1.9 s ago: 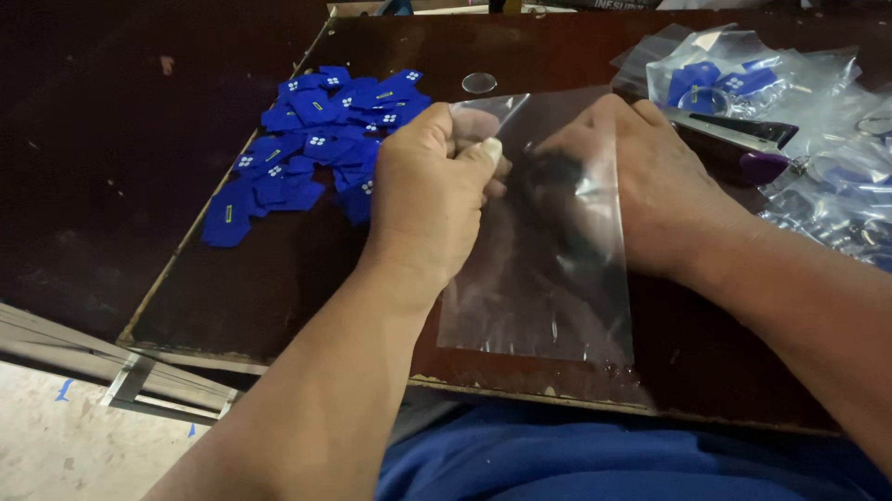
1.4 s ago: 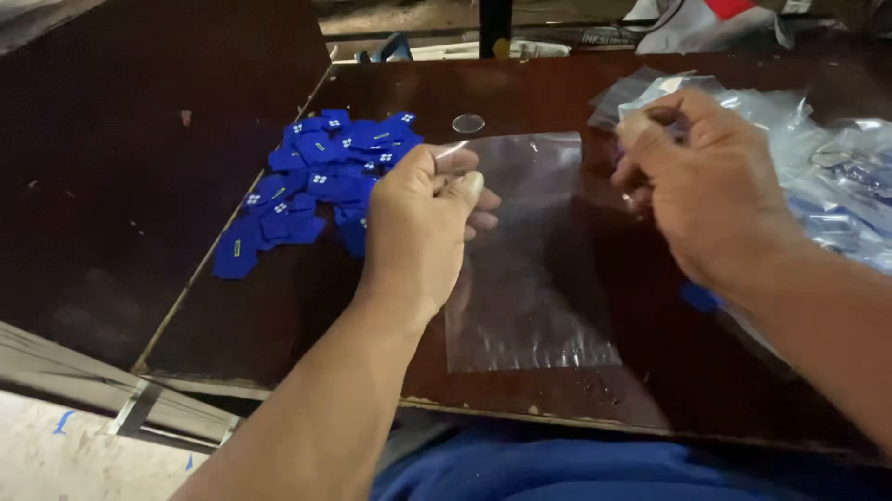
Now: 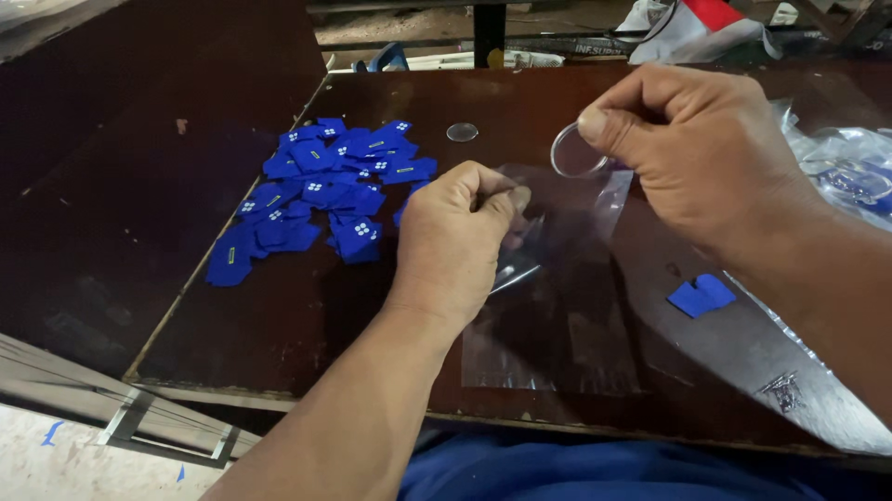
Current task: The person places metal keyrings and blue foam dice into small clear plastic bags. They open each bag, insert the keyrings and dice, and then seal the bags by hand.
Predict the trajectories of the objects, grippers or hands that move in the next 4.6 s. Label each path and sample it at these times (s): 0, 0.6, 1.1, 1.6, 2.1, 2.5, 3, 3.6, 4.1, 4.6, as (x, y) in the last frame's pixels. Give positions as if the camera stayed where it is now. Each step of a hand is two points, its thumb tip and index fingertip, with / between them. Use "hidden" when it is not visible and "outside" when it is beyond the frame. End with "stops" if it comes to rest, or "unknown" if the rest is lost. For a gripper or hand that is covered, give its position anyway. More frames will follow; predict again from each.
clear plastic bag: (551, 283) (555, 287) (555, 288) (553, 285) (551, 283) (554, 293) (558, 287) (559, 288) (573, 288) (572, 298)
metal keyring with clear round fob: (583, 153) (570, 188) (603, 128) (581, 176) (578, 190) (583, 181) (575, 169) (566, 200) (557, 209) (553, 207)
left hand: (524, 194)/(521, 209) (531, 198)/(519, 219) (536, 207)/(520, 213) (532, 199)/(520, 215) (524, 200)/(520, 210) (524, 196)/(525, 215) (522, 196)/(525, 222) (523, 191)/(539, 206) (523, 185)/(522, 221) (529, 215)/(538, 212)
right hand: (579, 117)/(572, 139) (561, 155)/(562, 167) (605, 84)/(611, 110) (563, 142)/(568, 156) (563, 155)/(569, 157) (568, 144)/(575, 151) (581, 144)/(572, 139) (570, 168)/(553, 175) (559, 168)/(531, 150) (547, 159)/(528, 146)

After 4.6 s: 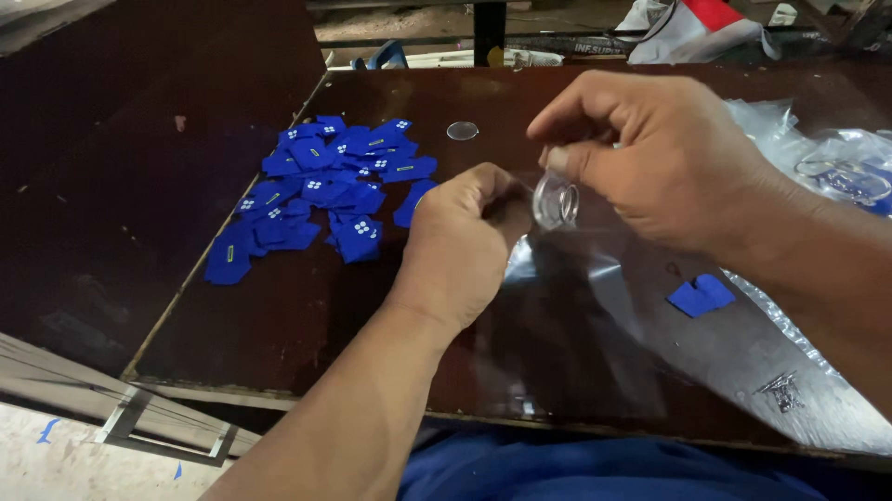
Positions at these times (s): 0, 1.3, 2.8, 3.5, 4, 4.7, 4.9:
clear plastic bag: (574, 295) (539, 265) (569, 175) (569, 222) (555, 247) (583, 224) (568, 204)
metal keyring with clear round fob: (556, 203) (561, 240) (556, 249) (549, 250) (550, 281) (561, 258) (563, 262)
left hand: (531, 212)/(540, 208) (490, 160)/(500, 195) (518, 187)/(518, 193) (406, 192)/(411, 168) (415, 177)/(396, 145) (483, 175)/(506, 162) (487, 158)/(506, 149)
right hand: (551, 154)/(531, 141) (575, 122)/(556, 117) (600, 174)/(595, 157) (603, 212)/(583, 204) (586, 221)/(577, 221) (598, 201)/(593, 195) (601, 203)/(595, 193)

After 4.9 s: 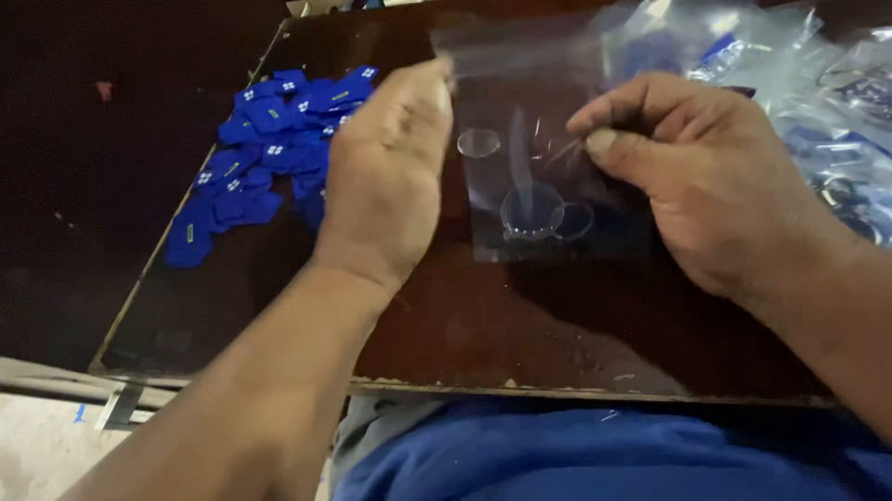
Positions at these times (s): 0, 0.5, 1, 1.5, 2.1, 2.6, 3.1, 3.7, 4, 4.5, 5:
clear plastic bag: (546, 146) (494, 146) (482, 186) (482, 179) (494, 177) (496, 192) (500, 216) (498, 238) (521, 247) stops
metal keyring with clear round fob: (544, 214) (503, 228) (501, 257) (508, 247) (503, 246) (487, 263) (480, 283) (485, 300) (497, 308) stops
clear plastic disc: (478, 142) (478, 142) hidden hidden hidden (605, 85) (543, 178) (566, 129) (578, 127) (586, 119) (555, 33)
left hand: (445, 98)/(471, 86) (442, 146)/(442, 135) (436, 165)/(446, 144) (437, 146)/(446, 140) (435, 149)/(451, 133) (431, 138)/(455, 137) (452, 141)/(459, 149) (460, 149)/(468, 156) (464, 150)/(469, 169) (462, 151)/(469, 164) (463, 144)/(466, 161)
right hand: (584, 142)/(576, 131) (570, 120)/(517, 118) (515, 181)/(523, 154) (544, 144)/(522, 125) (560, 111)/(556, 104) (595, 82)/(596, 88) (535, 174)/(531, 182) (570, 123)/(560, 118) (577, 119)/(569, 107) (580, 117)/(587, 104) (562, 37)/(565, 26)

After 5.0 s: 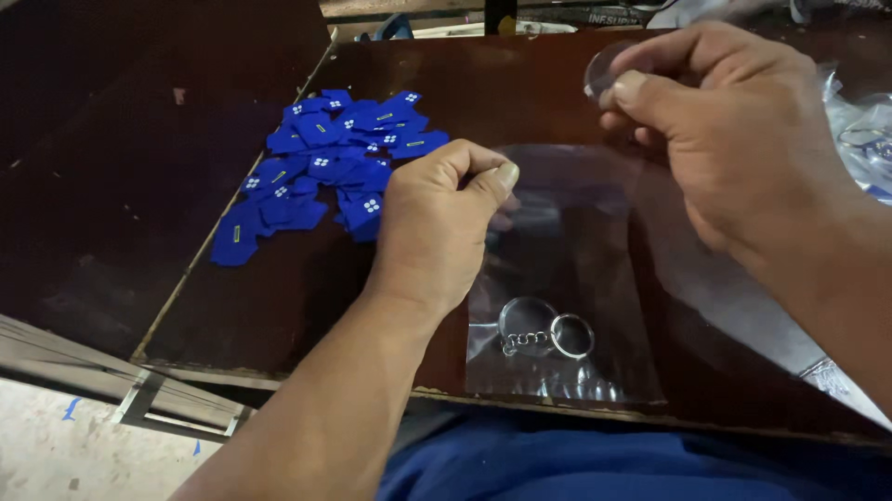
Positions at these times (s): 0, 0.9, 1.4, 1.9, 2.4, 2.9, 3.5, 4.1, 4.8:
clear plastic bag: (562, 271) (565, 219) (565, 228) (562, 220) (560, 217) (561, 228) stops
metal keyring with clear round fob: (542, 330) (549, 266) (548, 274) (549, 266) (521, 264) (522, 269) stops
clear plastic disc: (612, 77) (589, 91) (620, 97) (619, 91) (619, 85) (618, 79) (602, 85) (617, 253) hidden
left hand: (513, 170)/(515, 186) (508, 143)/(513, 146) (513, 148)/(515, 158) (506, 145)/(509, 152) (503, 152)/(509, 149) (515, 152)/(519, 154) (520, 144)/(519, 165) (513, 144)/(513, 165) (510, 144)/(512, 163)
right hand: (614, 81)/(619, 71) (593, 73)/(591, 86) (622, 84)/(611, 67) (597, 228)/(585, 205) (595, 263)/(598, 231) (627, 63)/(633, 71) (608, 62)/(608, 79) (668, 83)/(655, 82) (609, 239)/(597, 221)

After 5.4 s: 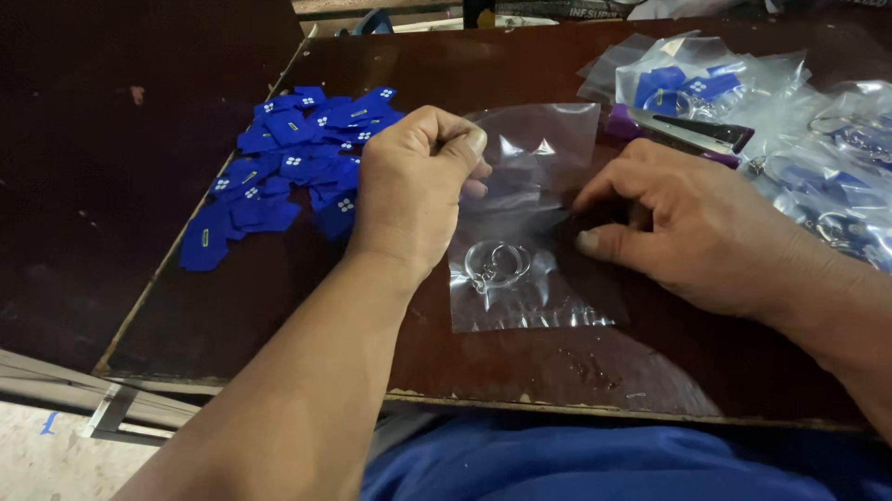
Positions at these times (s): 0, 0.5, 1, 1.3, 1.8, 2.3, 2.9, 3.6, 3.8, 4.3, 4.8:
clear plastic disc: hidden (583, 217) (620, 127) (566, 123) (578, 98) (579, 70) (560, 109) (577, 105) (578, 82) (561, 131) (561, 105)
left hand: (480, 137)/(485, 154) (493, 135)/(495, 142) (493, 155)/(490, 155) (496, 155)/(492, 147) (495, 148)/(496, 152) (505, 148)/(494, 160) (502, 146)/(490, 159) (499, 146)/(498, 160) (500, 149)/(498, 163) (498, 151)/(498, 160) (500, 142)/(503, 160)
right hand: (584, 242)/(582, 214) (583, 226)/(585, 208) (623, 138)/(634, 131) (568, 117)/(571, 113) (582, 95)/(587, 90) (585, 46)/(597, 53) (562, 98)/(565, 102) (586, 87)/(589, 93) (586, 61)/(593, 72) (567, 112)/(564, 119) (569, 85)/(565, 98)

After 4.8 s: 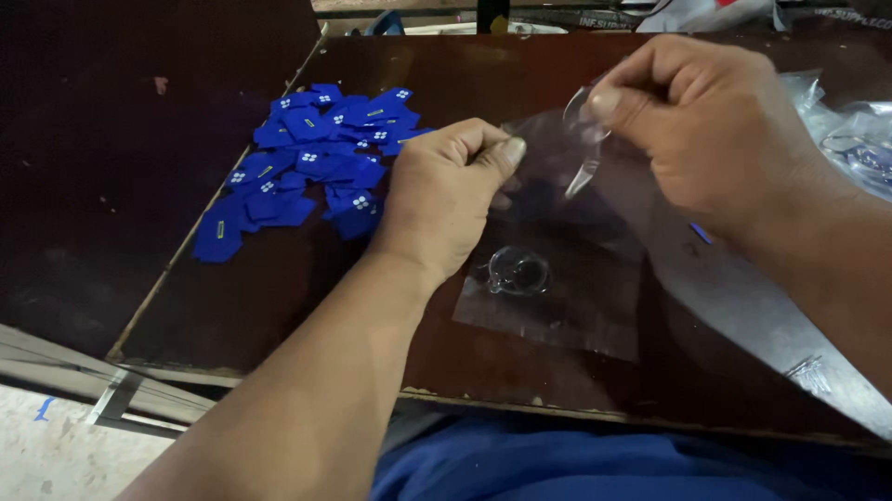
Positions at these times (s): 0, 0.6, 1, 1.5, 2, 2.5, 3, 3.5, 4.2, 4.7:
clear plastic bag: (557, 234) (556, 240) (552, 237) (558, 223) (589, 132) (586, 129) (591, 149) (585, 165) (576, 167) (573, 173)
metal keyring with clear round fob: (517, 271) (519, 276) (516, 275) (521, 267) (564, 218) (539, 205) (546, 227) (539, 249) (527, 239) (529, 243)
clear plastic disc: (587, 114) (586, 151) (574, 135) (543, 224) (596, 166) (585, 206) (601, 227) (591, 250) (578, 246) (579, 249)
left hand: (520, 147)/(523, 166) (525, 152)/(516, 186) (519, 149)/(515, 177) (520, 142)/(520, 151) (560, 188)/(537, 140) (523, 170)/(523, 175) (533, 173)/(532, 179) (527, 160)/(525, 161) (270, 177)/(283, 160) (350, 202)/(344, 199)
right hand: (593, 95)/(589, 107) (591, 126)/(598, 144) (577, 142)/(580, 132) (606, 109)/(596, 67) (669, 8)/(655, 16) (622, 136)/(631, 103) (622, 157)/(650, 152) (614, 164)/(614, 154) (614, 157)/(608, 162) (607, 170)/(602, 163)

